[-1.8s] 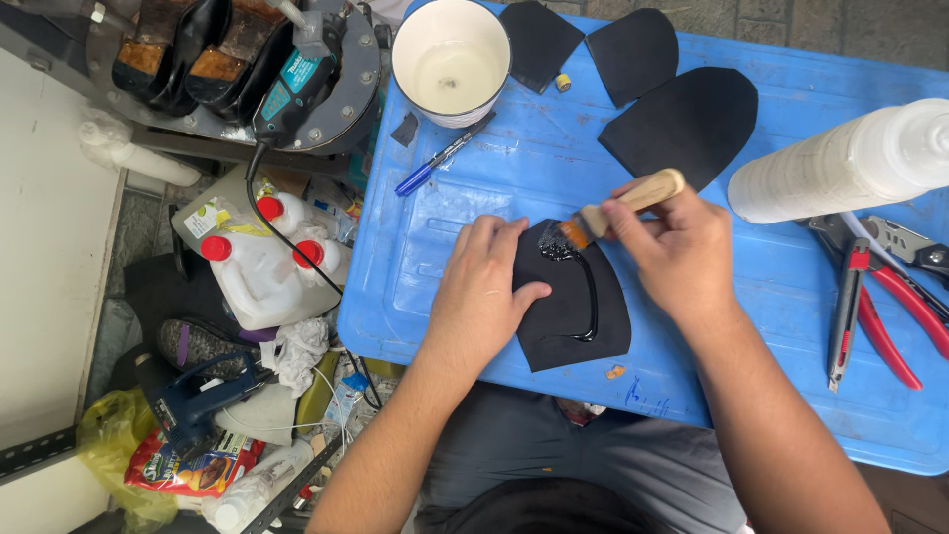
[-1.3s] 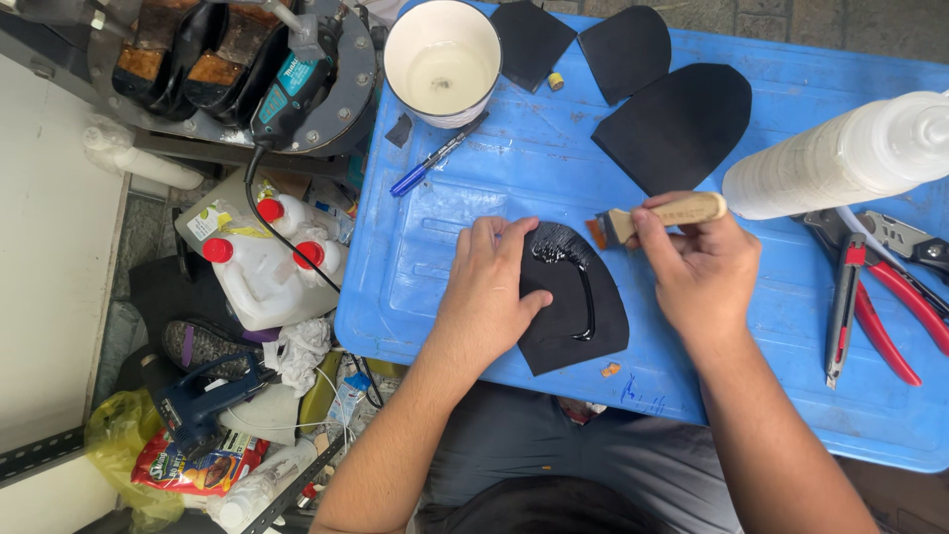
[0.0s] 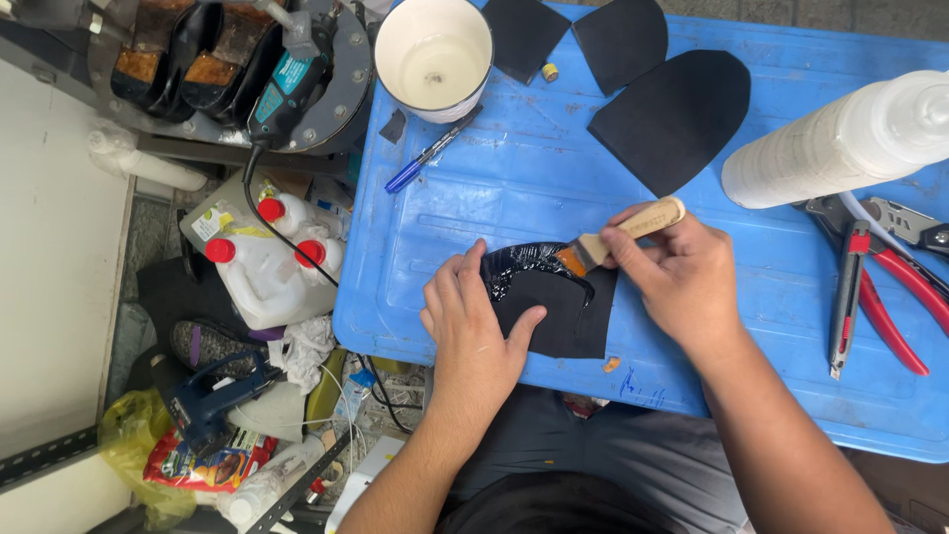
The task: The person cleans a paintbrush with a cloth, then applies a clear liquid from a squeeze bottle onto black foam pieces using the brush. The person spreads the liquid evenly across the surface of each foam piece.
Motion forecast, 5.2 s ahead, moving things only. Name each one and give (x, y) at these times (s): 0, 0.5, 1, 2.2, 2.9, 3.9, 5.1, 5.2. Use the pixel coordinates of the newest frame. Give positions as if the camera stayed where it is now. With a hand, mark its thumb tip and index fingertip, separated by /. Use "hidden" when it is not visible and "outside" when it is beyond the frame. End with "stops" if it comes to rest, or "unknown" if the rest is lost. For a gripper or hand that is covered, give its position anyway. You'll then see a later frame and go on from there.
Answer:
wooden-handled paintbrush: (620, 236) (609, 222) (659, 223) (642, 269) (675, 264) (665, 252) (588, 241) (597, 268)
black foam half-sole piece: (552, 301) (550, 302) (546, 300) (535, 294) (544, 310) (557, 274) (551, 258) (550, 255)
left hand: (541, 315)/(477, 246) (538, 318)/(473, 248) (538, 317)/(467, 249) (538, 315)/(435, 263) (555, 385)/(456, 279) (579, 345)/(484, 266) (542, 330)/(474, 229) (541, 325)/(474, 224)
right hand: (616, 233)/(620, 224) (602, 226)/(608, 219) (646, 217)/(650, 213) (634, 263)/(645, 259) (658, 257)/(665, 248) (659, 242)/(671, 239) (605, 255)/(592, 238) (595, 275)/(580, 271)

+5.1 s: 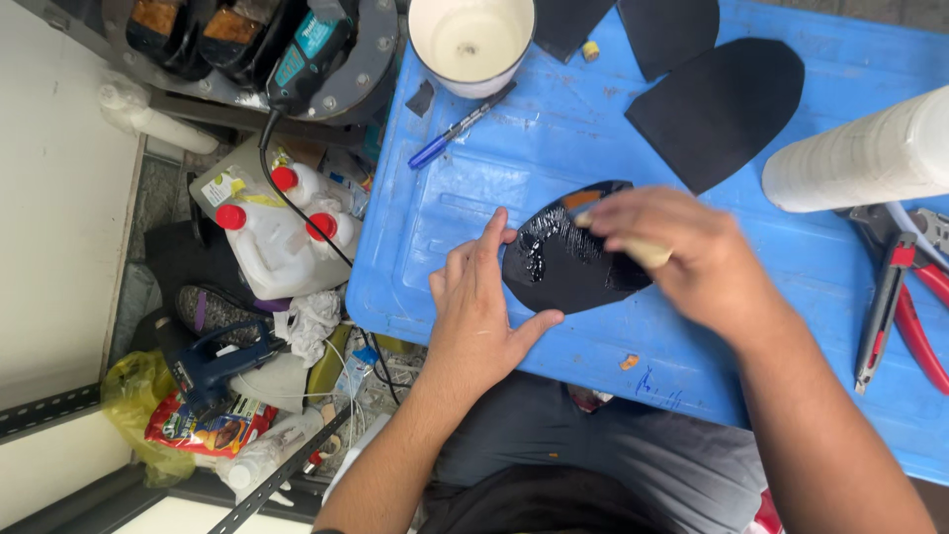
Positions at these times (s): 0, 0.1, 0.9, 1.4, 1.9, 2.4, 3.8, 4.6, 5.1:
wooden-handled paintbrush: (618, 234) (626, 264) (607, 258) (610, 267) (576, 218) (601, 218) (648, 255) (615, 290) (641, 314)
black foam half-sole piece: (575, 249) (574, 245) (580, 254) (580, 253) (571, 260) (576, 260) (598, 266) (601, 268) (607, 268)
left hand: (558, 324)/(495, 213) (557, 318)/(496, 207) (541, 311)/(500, 190) (541, 311)/(499, 189) (541, 312)/(504, 191) (540, 310)/(502, 196) (564, 329)/(533, 235) stops
right hand: (636, 251)/(624, 232) (622, 272)/(608, 267) (603, 265)/(592, 265) (602, 277)/(584, 267) (575, 227)/(570, 211) (596, 231)/(587, 222) (653, 272)/(648, 256) (615, 302)/(608, 287) (653, 351)/(637, 302)

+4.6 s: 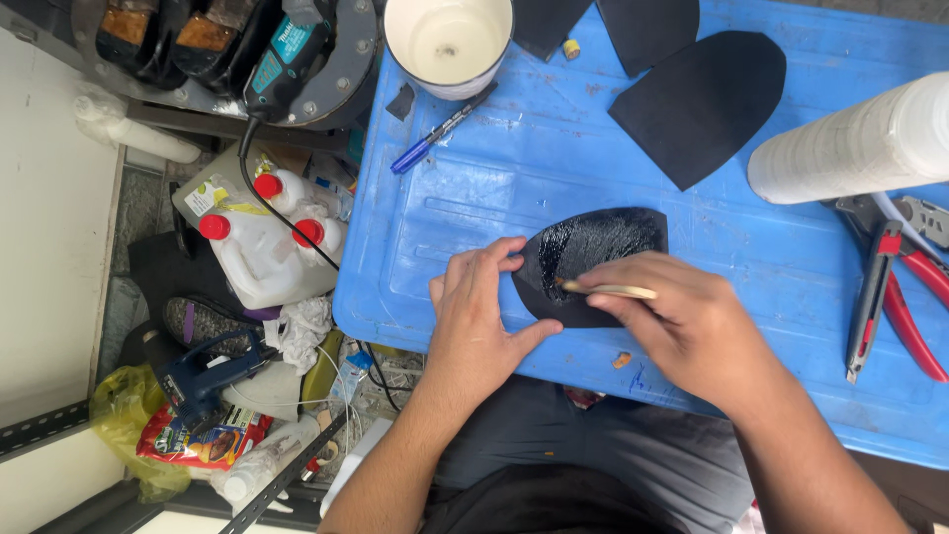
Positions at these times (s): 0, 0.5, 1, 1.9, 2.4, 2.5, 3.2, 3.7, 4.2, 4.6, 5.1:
wooden-handled paintbrush: (608, 289) (634, 312) (669, 346) (826, 313) (717, 261) (672, 253) (586, 304) (593, 294) (671, 324) (786, 294) (781, 207)
black foam half-sole piece: (593, 267) (599, 267) (615, 271) (654, 294) (570, 312) (571, 311) (563, 308) (568, 307) (572, 297) (561, 263) (552, 267)
white squeeze bottle: (857, 144) (857, 144) (857, 144) (857, 144) (857, 144) (857, 144) (857, 144) (857, 144) (857, 144) (857, 144) (876, 117)
left hand: (559, 331)/(519, 236) (557, 333)/(519, 239) (573, 345)/(535, 258) (583, 372)/(736, 230) (526, 388)/(571, 230) (544, 395)/(550, 235) (576, 398)/(512, 246) (574, 395)/(512, 247) (582, 386)/(508, 252) (589, 352)/(468, 223) (502, 348)/(512, 185)
right hand: (608, 301)/(601, 287) (648, 349)/(630, 301) (657, 336)/(677, 309) (833, 312)/(824, 291) (701, 268)/(702, 248) (660, 267)/(662, 245) (591, 308)/(581, 283) (591, 296)/(583, 281) (655, 325)/(657, 309) (890, 235)/(832, 251) (929, 128)/(833, 97)

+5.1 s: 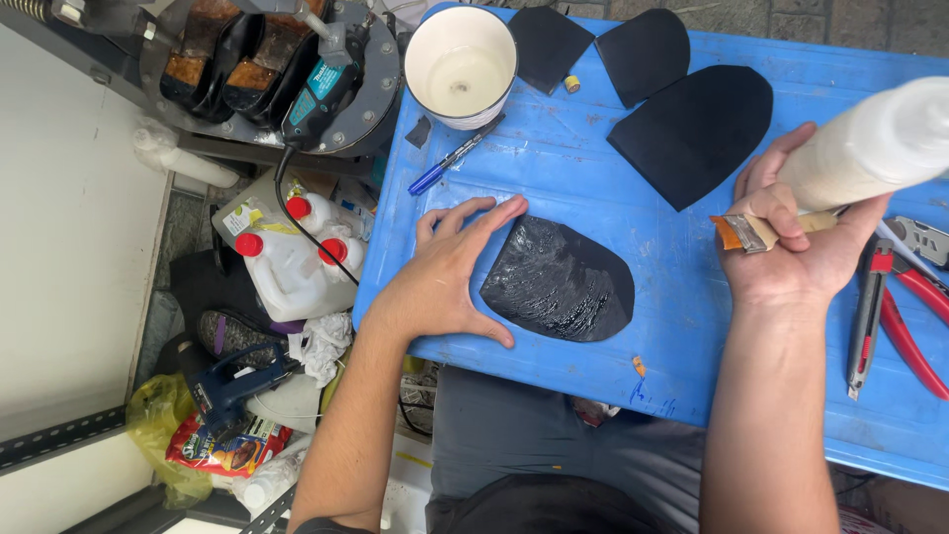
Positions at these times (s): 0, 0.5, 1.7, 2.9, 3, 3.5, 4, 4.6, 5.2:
wooden-handled paintbrush: (771, 228) (727, 241) (783, 291) (750, 316) (719, 332) (705, 261) (636, 242) (676, 219) (649, 266)
white squeeze bottle: (866, 148) (698, 192) (750, 237) (854, 184) stops
left hand: (509, 355)/(521, 204) (510, 353)/(510, 196) (479, 281)/(466, 175) (601, 361)/(529, 226) (575, 374)/(539, 221) (568, 378)/(533, 222) (558, 303)/(509, 209) (560, 304)/(518, 212) (560, 305)/(516, 223)
right hand: (901, 157)/(813, 129) (670, 205)/(743, 164) (720, 248)/(811, 211) (879, 232)/(750, 244) (845, 277)/(731, 273) (752, 228)/(743, 226) (625, 234)/(656, 235) (656, 205)/(687, 213) (640, 257)/(665, 259)

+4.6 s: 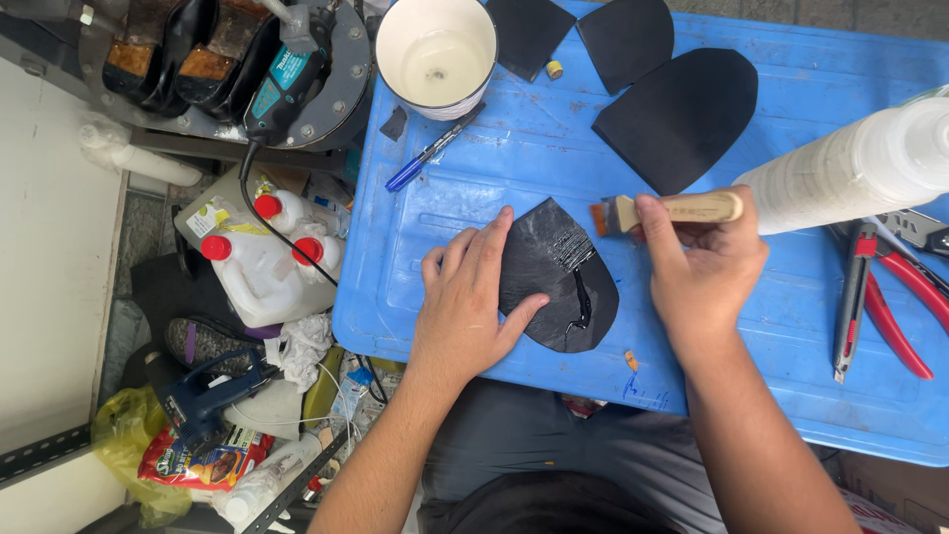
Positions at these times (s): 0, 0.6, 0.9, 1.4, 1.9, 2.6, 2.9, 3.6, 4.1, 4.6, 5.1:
wooden-handled paintbrush: (666, 212) (639, 260) (704, 259) (725, 279) (641, 280) (708, 284) (674, 294) (633, 313) (655, 311) (664, 310) (702, 280)
black foam half-sole piece: (556, 276) (560, 276) (567, 284) (571, 294) (551, 296) (549, 310) (542, 315) (558, 330) (572, 313) (563, 320) (565, 279)
left hand: (549, 304)/(502, 211) (549, 305)/(501, 223) (558, 313)/(499, 236) (562, 313)/(549, 187) (559, 312)/(484, 223) (552, 316)/(475, 230) (550, 314)/(456, 238) (537, 422)/(584, 260) (590, 410)/(555, 249) (591, 411)/(531, 262) (613, 343)/(508, 235)
right hand: (645, 198)/(677, 206) (629, 252)/(655, 253) (681, 246)/(712, 249) (698, 265)/(731, 279) (628, 268)/(658, 267) (685, 280)/(713, 293) (655, 273)/(684, 288) (622, 304)/(648, 312) (641, 299)/(669, 307) (648, 294)/(680, 301) (682, 263)/(712, 274)

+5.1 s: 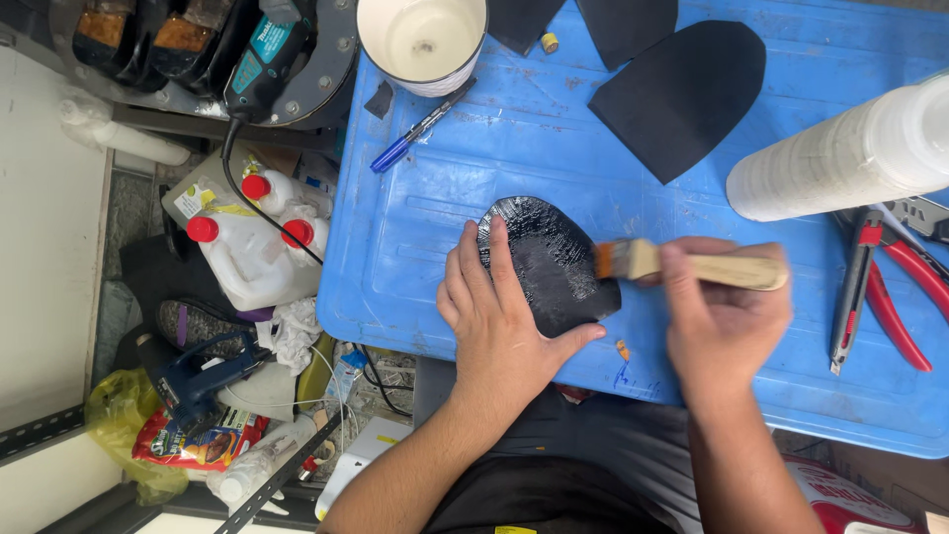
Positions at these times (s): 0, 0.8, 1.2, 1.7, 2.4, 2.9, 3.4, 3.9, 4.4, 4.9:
wooden-handled paintbrush: (690, 267) (674, 257) (540, 245) (544, 241) (533, 295) (583, 267) (656, 242) (622, 260) (563, 246) (750, 233)
black foam half-sole piece: (549, 268) (511, 259) (503, 254) (515, 255) (518, 254) (528, 256) (565, 268) (566, 268) (560, 270) (599, 270)
left hand: (601, 332)/(490, 223) (502, 341)/(453, 164) (539, 330)/(431, 246) (525, 340)/(440, 223) (519, 344)/(443, 213) (535, 340)/(455, 225) (618, 387)/(509, 276) (568, 345)/(492, 254) (568, 343)/(487, 249) (621, 397)/(527, 275)
right hand: (669, 250)/(700, 260) (651, 265)/(661, 246) (567, 273)/(533, 237) (556, 263)/(533, 236) (532, 307)/(509, 288) (586, 282)/(572, 250) (641, 237)/(651, 224) (598, 261)/(596, 239) (589, 265)/(562, 244) (734, 234)/(731, 217)

